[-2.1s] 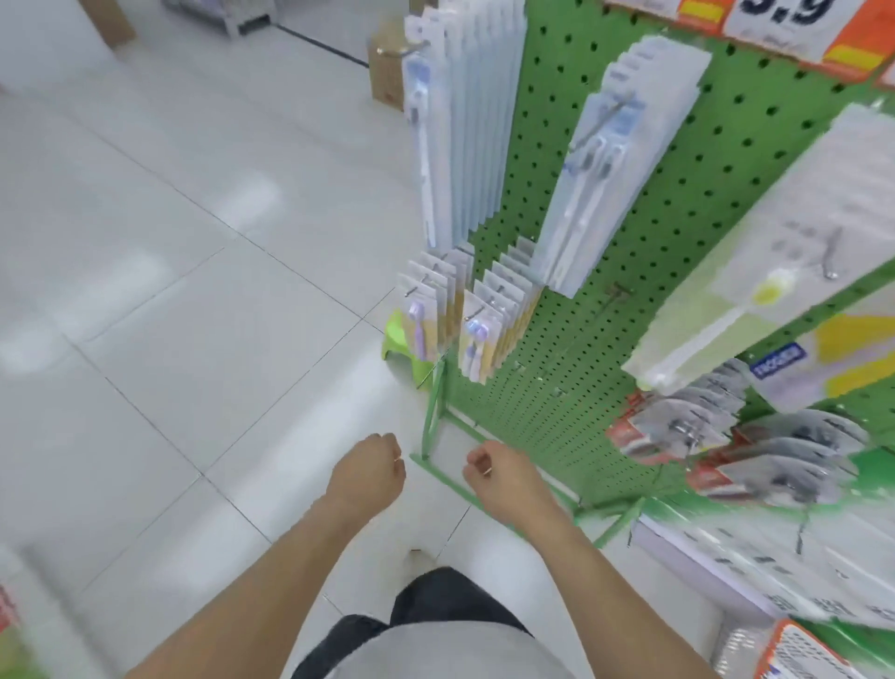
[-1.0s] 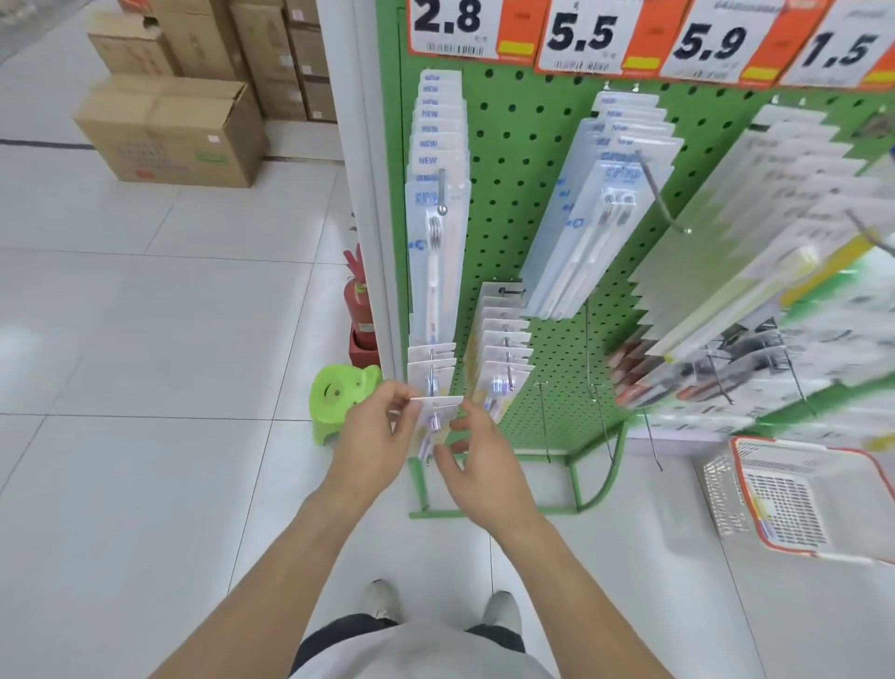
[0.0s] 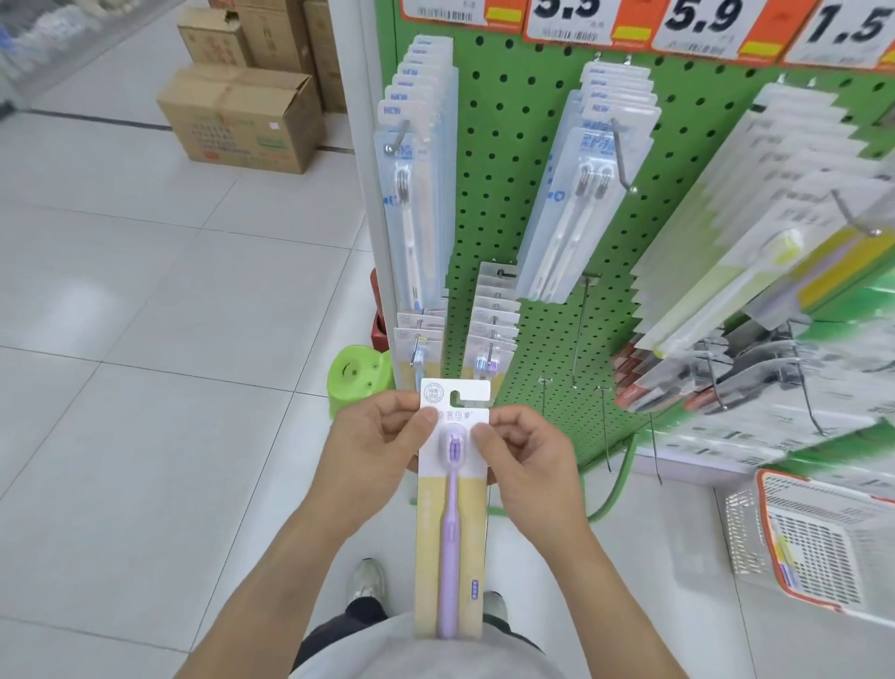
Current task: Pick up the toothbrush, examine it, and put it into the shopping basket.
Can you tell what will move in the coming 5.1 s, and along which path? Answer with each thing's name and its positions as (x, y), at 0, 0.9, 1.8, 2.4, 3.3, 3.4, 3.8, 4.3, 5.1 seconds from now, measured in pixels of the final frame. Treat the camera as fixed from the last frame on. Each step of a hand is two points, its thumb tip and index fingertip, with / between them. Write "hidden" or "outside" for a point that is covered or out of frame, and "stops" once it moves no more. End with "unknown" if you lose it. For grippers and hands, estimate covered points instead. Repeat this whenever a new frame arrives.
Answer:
purple toothbrush pack: (452, 507) (454, 535) (450, 529) (457, 523) (448, 518) (452, 524) (432, 479) (446, 469) (452, 477)
left hand: (429, 411)/(437, 407) (433, 456)/(447, 409) (437, 472)/(438, 405) (446, 495)/(451, 418) (436, 533)/(438, 458) (437, 560)/(447, 483) (425, 538)/(418, 464) (424, 516)/(429, 457) (431, 498)/(450, 484)
right hand: (473, 423)/(477, 430) (466, 454)/(458, 422) (456, 471)/(451, 421) (465, 473)/(461, 415) (449, 519)/(445, 453) (455, 523)/(448, 459) (442, 547)/(432, 505) (453, 529)/(449, 512) (444, 481)/(455, 453)

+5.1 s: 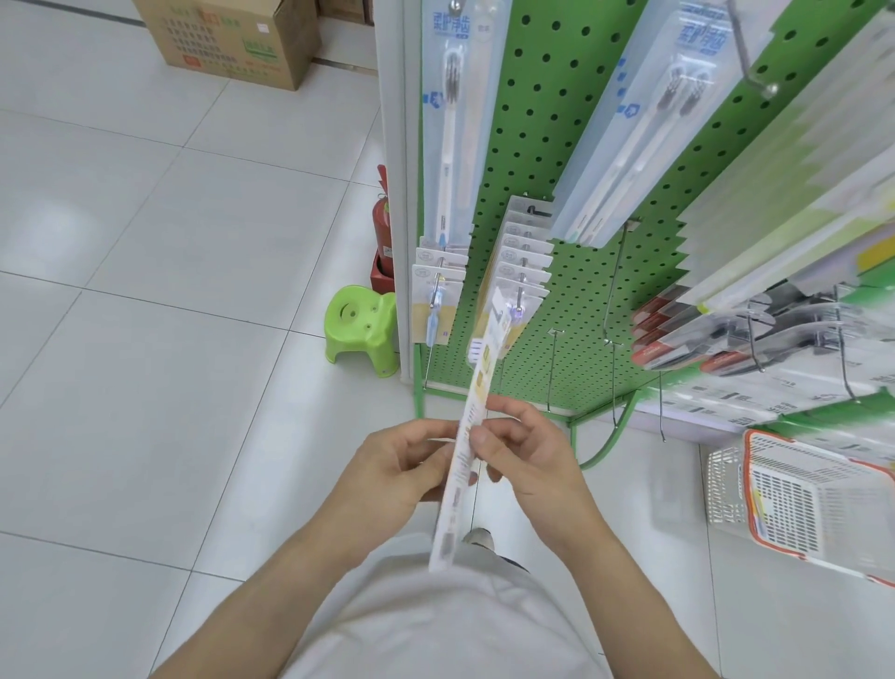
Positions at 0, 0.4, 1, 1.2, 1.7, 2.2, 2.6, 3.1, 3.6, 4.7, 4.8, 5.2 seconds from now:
purple toothbrush pack: (470, 427) (464, 442) (481, 464) (472, 466) (448, 471) (432, 474) (433, 475) (435, 459) (461, 437) (800, 581) (835, 574) outside
left hand: (455, 449)/(474, 436) (439, 456)/(448, 446) (453, 482)/(469, 466) (446, 485)/(460, 470) (416, 452)/(423, 438) (429, 399)/(421, 377) (427, 404)/(421, 371) (425, 423)/(419, 387) (448, 441)/(446, 414) (882, 619)/(840, 628) outside/(882, 630) outside
right hand: (468, 432)/(478, 403) (468, 441)/(479, 429) (507, 368)/(500, 368) (473, 395)/(485, 370) (429, 477)/(450, 400) (418, 483)/(425, 401) (418, 495)/(425, 408) (426, 467)/(429, 416) (436, 499)/(432, 464) outside/(870, 659) outside outside

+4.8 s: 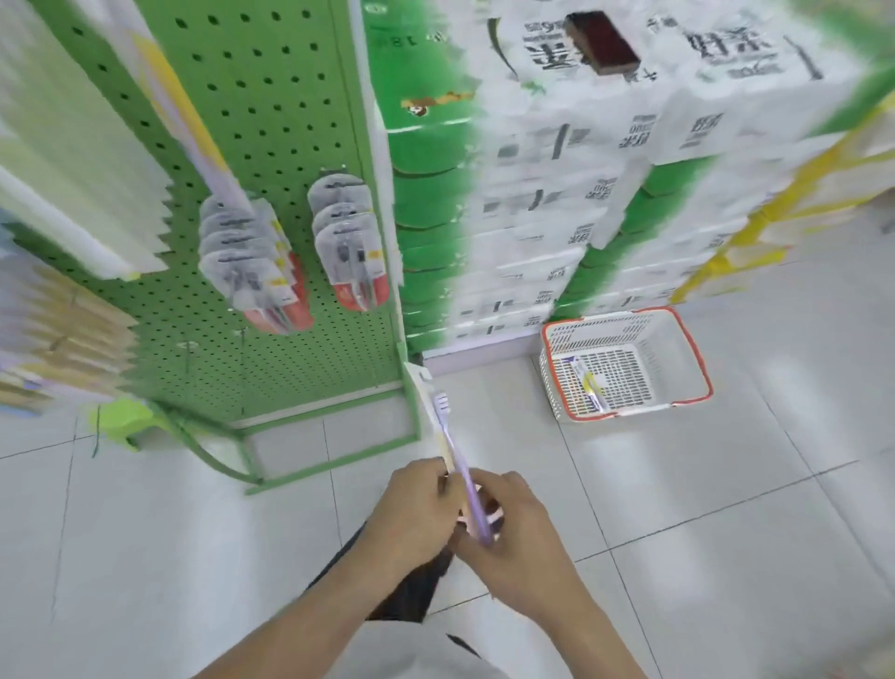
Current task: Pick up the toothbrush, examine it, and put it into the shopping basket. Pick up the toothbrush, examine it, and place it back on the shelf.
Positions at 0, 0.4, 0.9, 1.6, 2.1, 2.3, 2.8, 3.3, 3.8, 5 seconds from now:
purple toothbrush pack: (454, 458) (584, 381) (630, 354) (576, 385) (576, 385) (576, 385) (576, 385) hidden hidden hidden
left hand: (459, 468)/(464, 497) (582, 366)/(591, 382) (626, 350)/(623, 356) (615, 375)/(615, 378) (666, 424)/(664, 429) (626, 480)/(627, 484) (399, 499)/(408, 501) (165, 477)/(177, 477) outside outside
right hand: (447, 529)/(445, 483) (620, 393)/(618, 371) (648, 363)/(647, 354) (638, 389)/(633, 384) (689, 405)/(683, 406) (669, 447)/(661, 447) (452, 466)/(446, 465) (201, 431)/(192, 433) outside outside

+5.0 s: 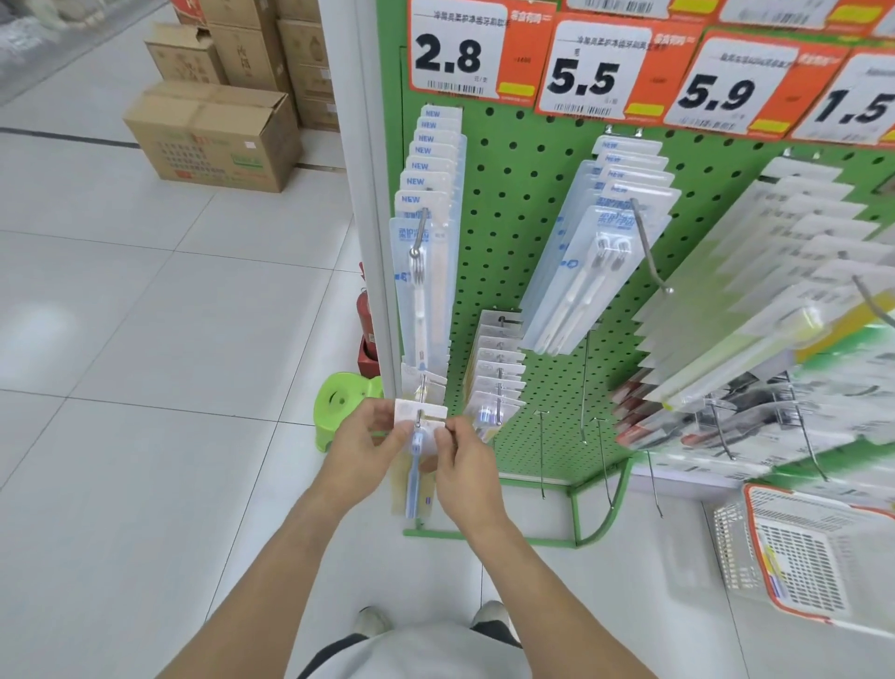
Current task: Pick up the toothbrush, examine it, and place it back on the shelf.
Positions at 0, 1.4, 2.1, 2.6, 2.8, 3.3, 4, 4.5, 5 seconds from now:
blue toothbrush pack: (415, 461) (467, 551) (476, 565) (470, 563) (469, 556) (454, 496) (439, 504) (432, 491) (421, 493)
left hand: (405, 422)/(404, 412) (452, 486)/(471, 489) (473, 527)/(482, 493) (467, 554)/(472, 487) (463, 564)/(473, 499) (446, 519)/(447, 469) (433, 512)/(427, 476) (443, 487)/(416, 462) (419, 492)/(417, 500)
right hand: (443, 429)/(434, 439) (479, 446)/(473, 450) (491, 488)/(503, 422) (479, 530)/(489, 448) (479, 536)/(492, 449) (481, 572)/(464, 537) (488, 593)/(459, 531) (472, 590)/(451, 530) (463, 595)/(439, 531)

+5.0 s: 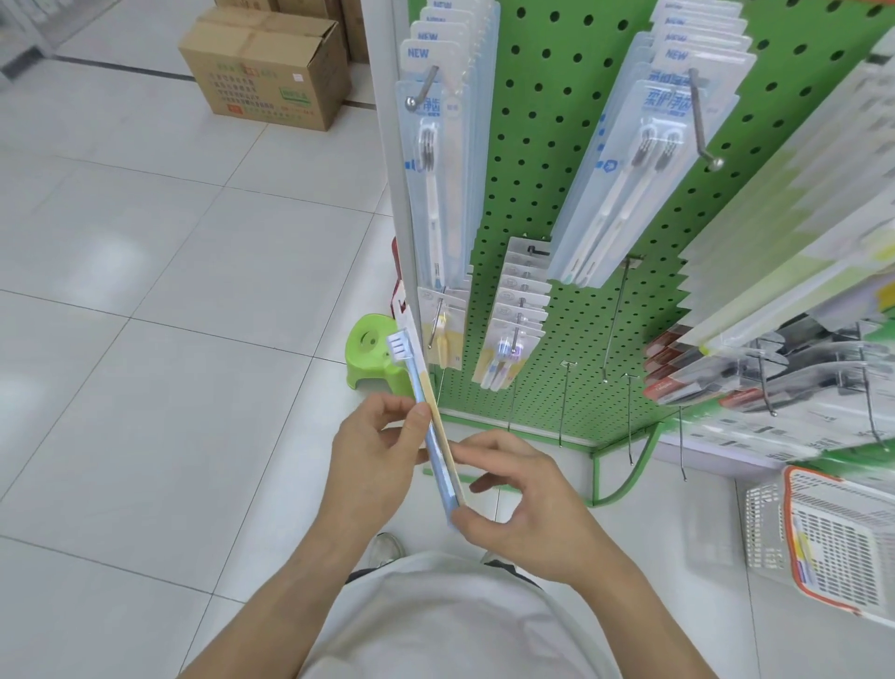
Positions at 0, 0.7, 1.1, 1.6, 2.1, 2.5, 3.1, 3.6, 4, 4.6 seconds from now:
blue toothbrush pack: (427, 413) (448, 432) (453, 448) (469, 470) (458, 467) (449, 462) (429, 464) (423, 470) (421, 436) (423, 408)
left hand: (421, 407)/(419, 415) (436, 434)/(452, 418) (444, 450)/(456, 426) (453, 473)/(472, 453) (443, 474)/(460, 454) (434, 468)/(449, 450) (423, 404)/(424, 443) (431, 420)/(405, 401) (419, 408)/(396, 381) (439, 450)/(414, 384)
right hand: (454, 508)/(436, 444) (445, 477)/(467, 415) (461, 465)/(511, 355) (472, 445)/(504, 340) (478, 362)/(487, 347) (458, 385)/(516, 309) (427, 447)/(433, 379) (424, 520)/(422, 438) (429, 502)/(428, 462) (444, 513)/(433, 431)

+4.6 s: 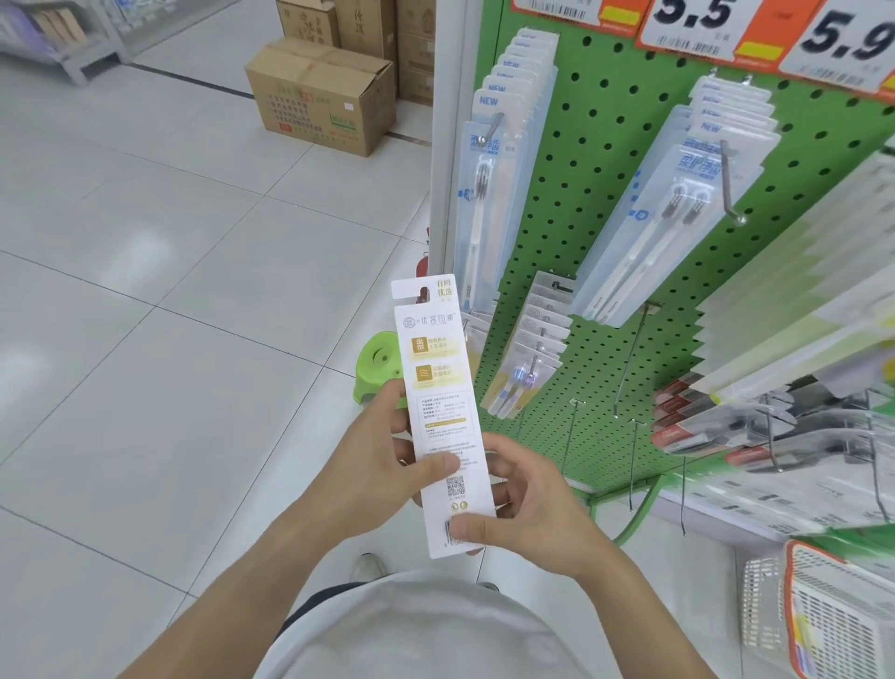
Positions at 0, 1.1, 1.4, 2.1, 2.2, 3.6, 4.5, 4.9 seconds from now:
blue toothbrush pack: (442, 416) (435, 411) (425, 426) (421, 414) (420, 415) (438, 386) (425, 331) (425, 331)
yellow toothbrush pack: (474, 343) (474, 343) (474, 343) (474, 343) (474, 343) (409, 332) (382, 444) (397, 439)
left hand: (452, 458)/(436, 393) (428, 414)/(425, 387) (426, 380)/(431, 383) (417, 366)/(425, 355) (419, 368)/(429, 358) (403, 303)/(412, 303) (364, 350)/(374, 358) (399, 359)/(412, 352)
right hand: (451, 520)/(449, 439) (449, 482)/(460, 456) (434, 485)/(447, 495) (456, 395)/(455, 397) (458, 397)/(456, 400) (462, 377)/(463, 391) (423, 391)/(410, 403) (431, 385)/(432, 401)

